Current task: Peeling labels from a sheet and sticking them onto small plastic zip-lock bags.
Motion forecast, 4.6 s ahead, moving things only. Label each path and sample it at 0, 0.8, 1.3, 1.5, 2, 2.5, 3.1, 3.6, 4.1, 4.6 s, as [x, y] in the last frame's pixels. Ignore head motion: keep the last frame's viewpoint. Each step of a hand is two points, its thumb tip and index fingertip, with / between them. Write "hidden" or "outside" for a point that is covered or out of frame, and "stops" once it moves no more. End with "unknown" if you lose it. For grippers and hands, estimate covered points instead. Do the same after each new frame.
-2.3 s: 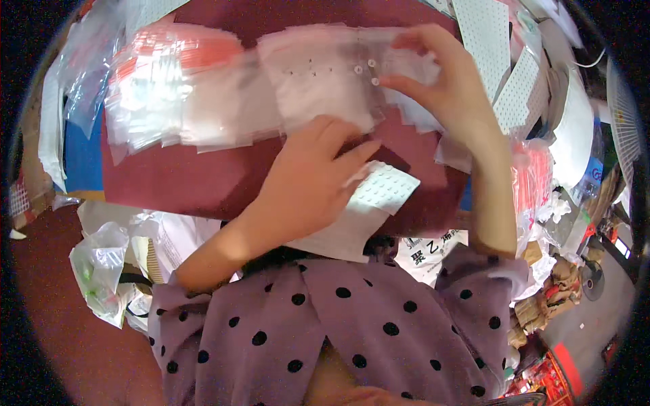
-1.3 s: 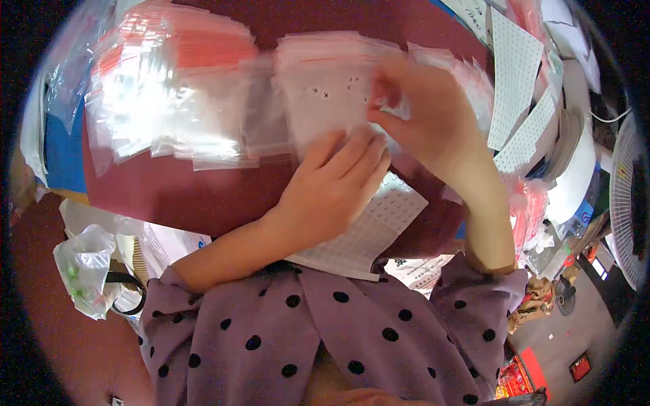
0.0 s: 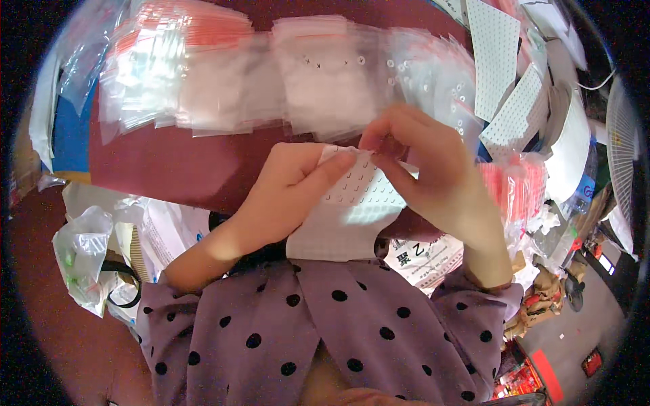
white label sheet: [345, 206] [367, 191] [367, 192] [365, 188] [367, 192] [364, 207] [365, 207] [370, 208] [378, 189] [379, 188]
left hand: [346, 160]/[350, 169] [352, 152]/[370, 126] [354, 160]/[364, 128] [351, 153]/[369, 124] [351, 153]/[368, 128] [352, 158]/[353, 165] [338, 146]/[341, 154] [343, 154]/[350, 159] [362, 138]/[380, 120] [364, 146]/[371, 126]
right hand: [381, 158]/[373, 143] [392, 69]/[384, 41] [350, 85]/[351, 57] [375, 79]/[391, 50] [400, 78]/[405, 59] [371, 143]/[371, 133] [369, 150]/[359, 140] [374, 151]/[368, 139] [408, 48]/[416, 27] [388, 83]/[398, 72]

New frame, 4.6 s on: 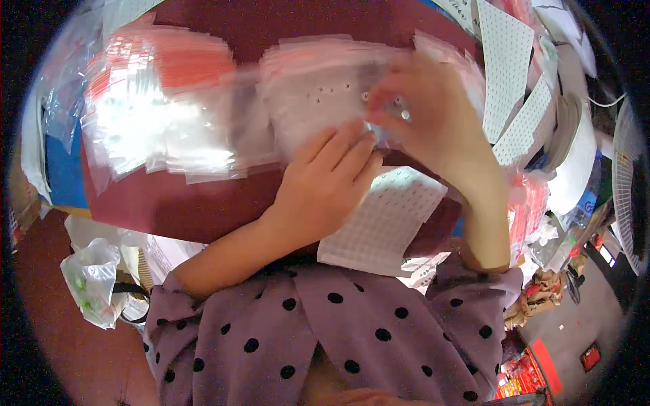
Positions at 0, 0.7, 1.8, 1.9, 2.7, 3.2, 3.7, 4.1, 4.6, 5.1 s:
white label sheet: [378, 221] [351, 232] [331, 248] [323, 248] [355, 229] [355, 231] [339, 242] [347, 252] [354, 236] [363, 227]
left hand: [363, 177]/[370, 156] [294, 174]/[284, 173] [316, 189]/[335, 185] [310, 184]/[327, 184] [361, 178]/[378, 150] [360, 186]/[367, 152] [353, 183]/[346, 175] [348, 208]/[362, 205] [348, 188]/[351, 169] [356, 182]/[375, 149]
right hand: [390, 109]/[400, 98] [410, 175]/[410, 166] [402, 223]/[387, 217] [398, 234]/[382, 229] [376, 101]/[381, 72] [392, 96]/[404, 65] [380, 178]/[377, 158] [381, 207]/[370, 192] [395, 162]/[385, 134] [372, 102]/[368, 73]

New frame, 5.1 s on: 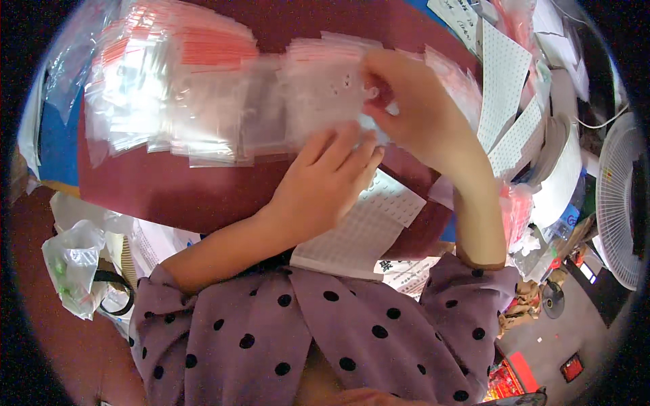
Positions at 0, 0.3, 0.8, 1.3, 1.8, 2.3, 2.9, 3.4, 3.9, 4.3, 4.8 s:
white label sheet: [360, 225] [359, 223] [358, 230] [349, 241] [353, 234] [351, 225] [344, 228] [335, 238] [332, 235] [313, 230] [350, 224]
left hand: [354, 181]/[376, 151] [355, 180]/[375, 148] [360, 186]/[374, 157] [355, 200]/[362, 196] [341, 198]/[353, 184] [350, 180]/[370, 157] [303, 165]/[303, 150] [332, 189]/[338, 176] [333, 180]/[334, 167] [295, 170]/[314, 161] [352, 183]/[370, 159]
right hand: [379, 106]/[379, 79] [387, 103]/[390, 76] [381, 101]/[379, 79] [364, 194]/[371, 181] [396, 121]/[388, 101] [381, 102]/[390, 77] [395, 184]/[399, 179] [407, 191]/[407, 179] [394, 198]/[394, 183] [384, 229]/[372, 223] [381, 97]/[381, 70]

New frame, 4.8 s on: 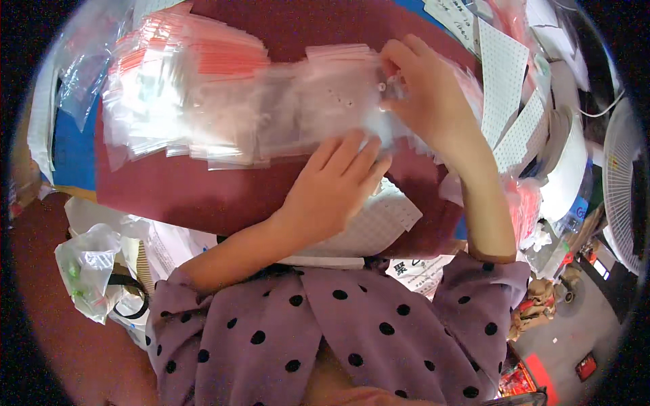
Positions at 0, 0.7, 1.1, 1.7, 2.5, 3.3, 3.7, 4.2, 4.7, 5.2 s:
white label sheet: [364, 223] [368, 221] [375, 223] [374, 220] [372, 216] [375, 223] [379, 216] [374, 219] [371, 219] [364, 236]
small clear zip-lock bag: hidden hidden hidden hidden hidden [392, 104] [385, 101] [386, 103] [415, 109] hidden
left hand: [364, 183]/[381, 160] [365, 183]/[383, 157] [375, 182]/[399, 155] [364, 177]/[384, 150] [361, 159]/[356, 184] [376, 173]/[391, 152] [373, 175]/[392, 152] [372, 176]/[391, 152] [376, 170]/[389, 149] [367, 183]/[367, 185]
right hand: [389, 100]/[387, 75] [419, 100]/[428, 74] [411, 99]/[426, 64] [412, 80]/[416, 68] [399, 155]/[392, 145] [408, 91]/[405, 70] [388, 82]/[397, 62] [393, 98]/[411, 73] [400, 83]/[413, 70] [378, 185]/[382, 167]

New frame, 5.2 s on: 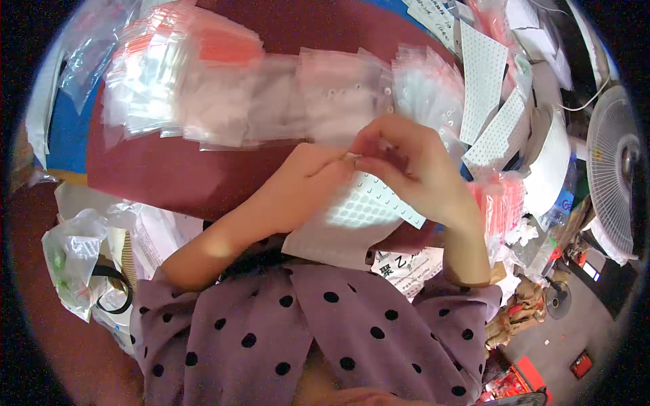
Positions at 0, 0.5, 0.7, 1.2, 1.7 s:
white label sheet: [347, 218] [351, 212] [356, 211] [354, 205] [350, 212]
left hand: [349, 166]/[350, 171] [340, 175]/[356, 153] [347, 173]/[367, 150] [340, 178]/[356, 155] [315, 157]/[313, 150]
right hand: [360, 167]/[363, 150] [379, 109]/[375, 95] [396, 92]/[399, 70] [389, 122]/[397, 104] [390, 167]/[392, 164]

